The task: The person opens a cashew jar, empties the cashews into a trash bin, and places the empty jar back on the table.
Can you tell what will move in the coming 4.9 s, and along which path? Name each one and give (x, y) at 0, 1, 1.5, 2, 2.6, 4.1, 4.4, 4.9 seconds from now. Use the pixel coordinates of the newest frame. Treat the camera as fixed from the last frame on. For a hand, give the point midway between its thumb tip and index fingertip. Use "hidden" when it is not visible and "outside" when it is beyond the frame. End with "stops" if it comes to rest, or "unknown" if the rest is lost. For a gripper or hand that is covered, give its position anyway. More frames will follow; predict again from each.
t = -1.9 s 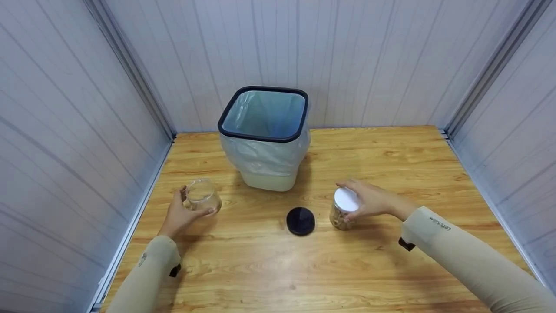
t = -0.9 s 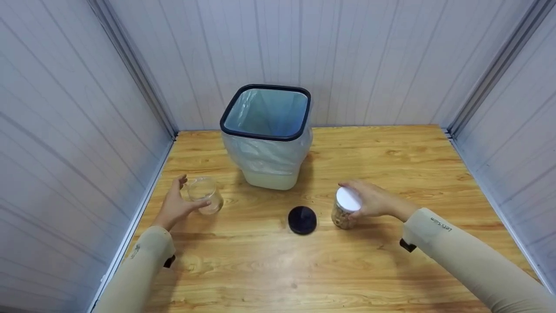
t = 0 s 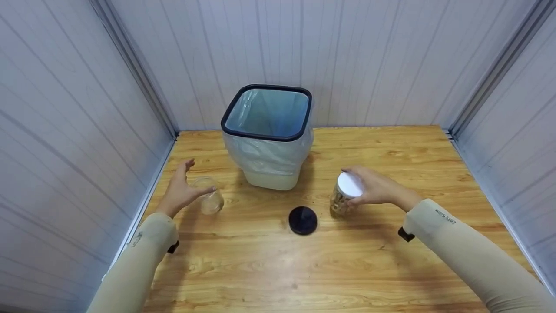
clear plastic cashew jar: (343, 199) (336, 190) (332, 193) (329, 194) (325, 197) (310, 198) stops
white round jar lid: (350, 184) (345, 180) (342, 182) (339, 183) (336, 185) (323, 186) stops
left hand: (202, 170) (232, 174) (248, 181) (259, 186) (272, 191) (302, 198) (307, 199) (311, 200)
right hand: (343, 184) (337, 181) (334, 183) (331, 185) (327, 186) (312, 188) stops

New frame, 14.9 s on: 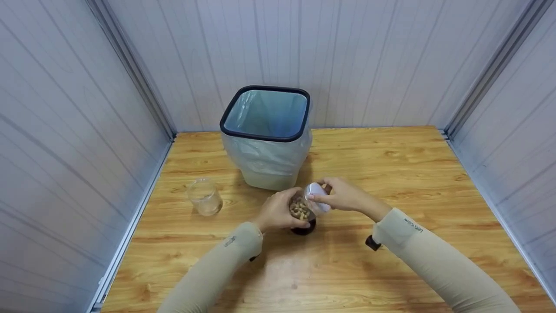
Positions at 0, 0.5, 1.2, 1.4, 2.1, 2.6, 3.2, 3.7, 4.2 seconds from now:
right hand: (309, 190) (309, 195) (310, 199) (309, 196) (310, 191) (311, 199) (312, 200) (313, 198) (320, 193)

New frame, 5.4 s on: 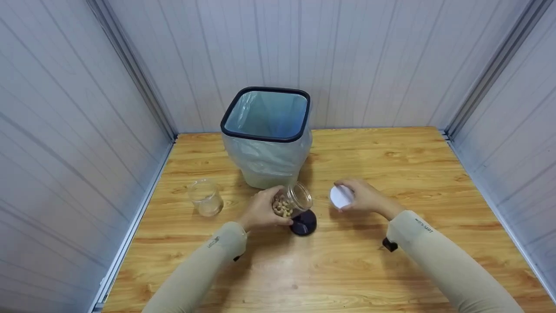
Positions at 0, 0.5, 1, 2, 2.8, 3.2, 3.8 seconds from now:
clear plastic cashew jar: (291, 202) (287, 201) (285, 200) (278, 198) (271, 194) (267, 193) (263, 189)
white round jar lid: (341, 197) (343, 203) (343, 207) stops
left hand: (288, 205) (285, 204) (282, 204) (272, 200) (268, 198) (265, 196) (260, 191)
right hand: (334, 195) (337, 202) (337, 206) (335, 204) (332, 178) (326, 168) (316, 155)

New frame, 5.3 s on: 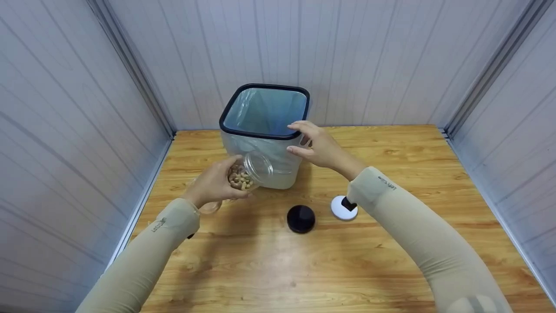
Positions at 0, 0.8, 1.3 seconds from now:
clear plastic cashew jar: (249, 173) (241, 163) (236, 152)
left hand: (246, 175) (238, 165) (234, 156)

